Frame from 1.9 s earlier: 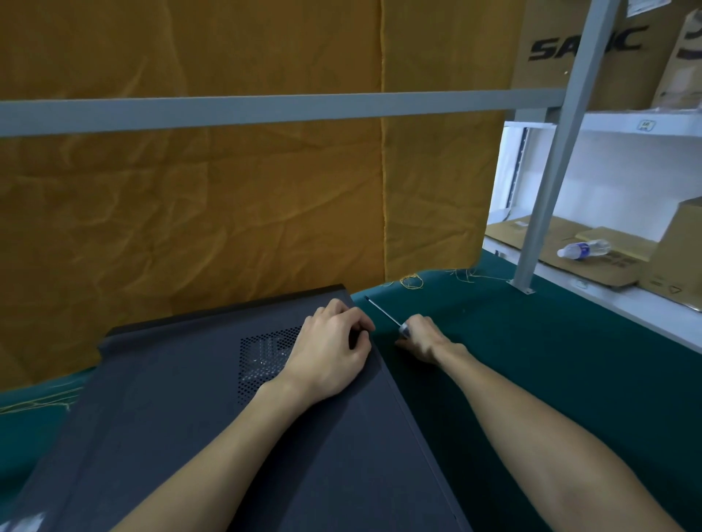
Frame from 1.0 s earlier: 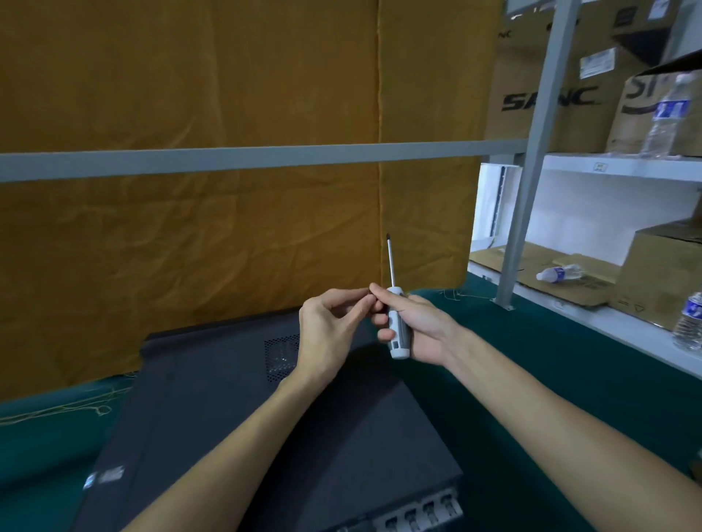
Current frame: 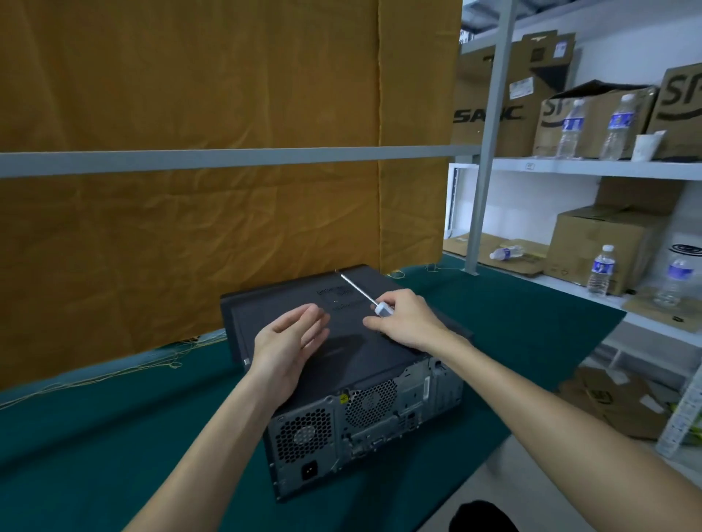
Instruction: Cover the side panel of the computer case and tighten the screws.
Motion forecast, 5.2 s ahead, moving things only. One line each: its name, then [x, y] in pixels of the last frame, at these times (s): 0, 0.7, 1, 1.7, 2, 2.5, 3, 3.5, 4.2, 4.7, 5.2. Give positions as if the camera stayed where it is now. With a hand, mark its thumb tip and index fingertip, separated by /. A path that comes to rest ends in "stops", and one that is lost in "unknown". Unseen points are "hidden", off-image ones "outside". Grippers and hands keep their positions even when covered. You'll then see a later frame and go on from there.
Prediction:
gray and white screwdriver: [380, 307] [403, 412] [424, 447] [412, 467] [392, 464] [392, 462] [401, 480] [404, 484] [389, 473] [401, 468] [389, 457]
small dark screw: hidden [340, 357] [356, 385] [353, 406] [345, 409] [346, 405] [347, 410] hidden hidden [343, 420] [338, 418]
left hand: [316, 310]/[319, 308] [335, 353]/[344, 346] [351, 383]/[360, 378] [356, 405]/[364, 400] [349, 408]/[358, 408] [350, 405]/[358, 406] [352, 401]/[370, 400] [359, 406]/[373, 406] [360, 407]/[377, 413] [324, 400]/[321, 397] [331, 395]/[323, 381]
right hand: [366, 318]/[373, 318] [395, 427]/[393, 408] [415, 464]/[416, 458] [404, 477]/[423, 503] [385, 471]/[393, 496] [384, 469]/[395, 496] [376, 441]/[380, 468] [382, 462]/[397, 477] [388, 452]/[396, 482] [387, 456]/[394, 478] [386, 459]/[414, 466]

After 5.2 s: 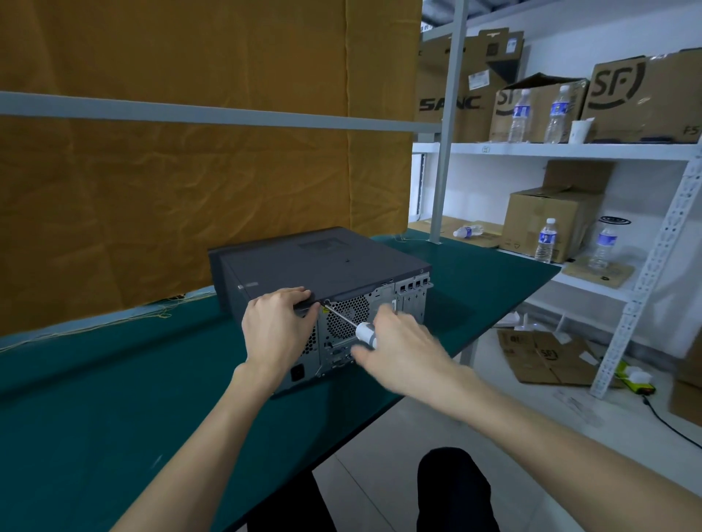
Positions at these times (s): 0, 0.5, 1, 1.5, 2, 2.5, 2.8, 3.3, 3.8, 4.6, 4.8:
gray and white screwdriver: [363, 331] [361, 325] [357, 333] [394, 284] [376, 235] [369, 243] [368, 242] [377, 246] [472, 283] [469, 293] [470, 293]
small dark screw: [348, 261] [348, 261] [348, 261] [348, 261] [339, 239] [330, 217] [329, 219] [336, 222] [426, 260] [431, 276] [430, 276]
left hand: [315, 301]/[308, 292] [314, 305]/[306, 295] [313, 306]/[306, 294] [311, 277]/[313, 282] [349, 257]/[350, 257] [324, 215]/[331, 219] [326, 216]/[333, 219] [333, 217]/[340, 222] [425, 258]/[429, 261] [434, 276]/[438, 276] [433, 276]/[436, 276]
right hand: [360, 332]/[382, 336] [353, 333]/[377, 327] [350, 331]/[375, 347] [384, 288]/[396, 301] [371, 237]/[377, 251] [365, 248]/[360, 243] [364, 247]/[362, 241] [373, 254]/[370, 242] [467, 291]/[486, 303] [466, 299]/[488, 307] [468, 299]/[487, 306]

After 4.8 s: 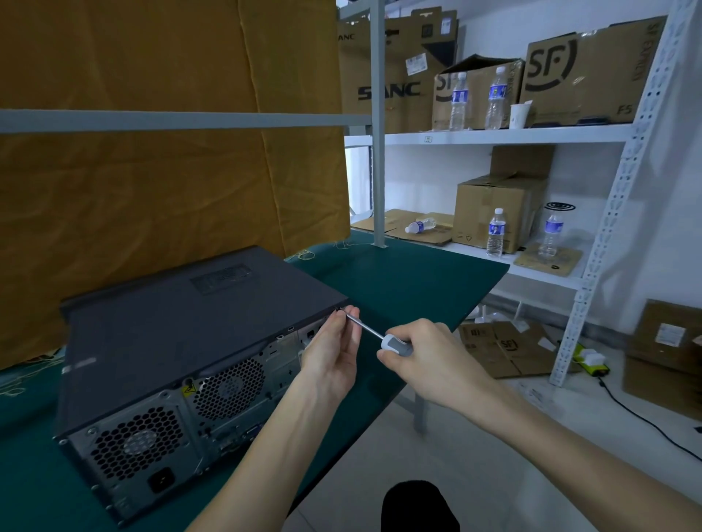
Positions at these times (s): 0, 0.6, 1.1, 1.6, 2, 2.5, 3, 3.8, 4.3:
gray and white screwdriver: [387, 341] [381, 339] [399, 350] [387, 342] [386, 338] stops
left hand: [347, 315]/[354, 312] [346, 316]/[361, 312] [352, 313]/[369, 314] [360, 314]/[371, 320] [332, 310]/[333, 304] [327, 302]/[332, 293] [328, 308]/[332, 295] stops
right hand: [385, 350]/[409, 358] [374, 344]/[393, 364] [383, 331]/[386, 355] [386, 366]/[408, 353] [380, 362]/[399, 350] [389, 333]/[403, 347] [380, 338]/[394, 345] [376, 331]/[412, 352] [377, 336]/[413, 357]

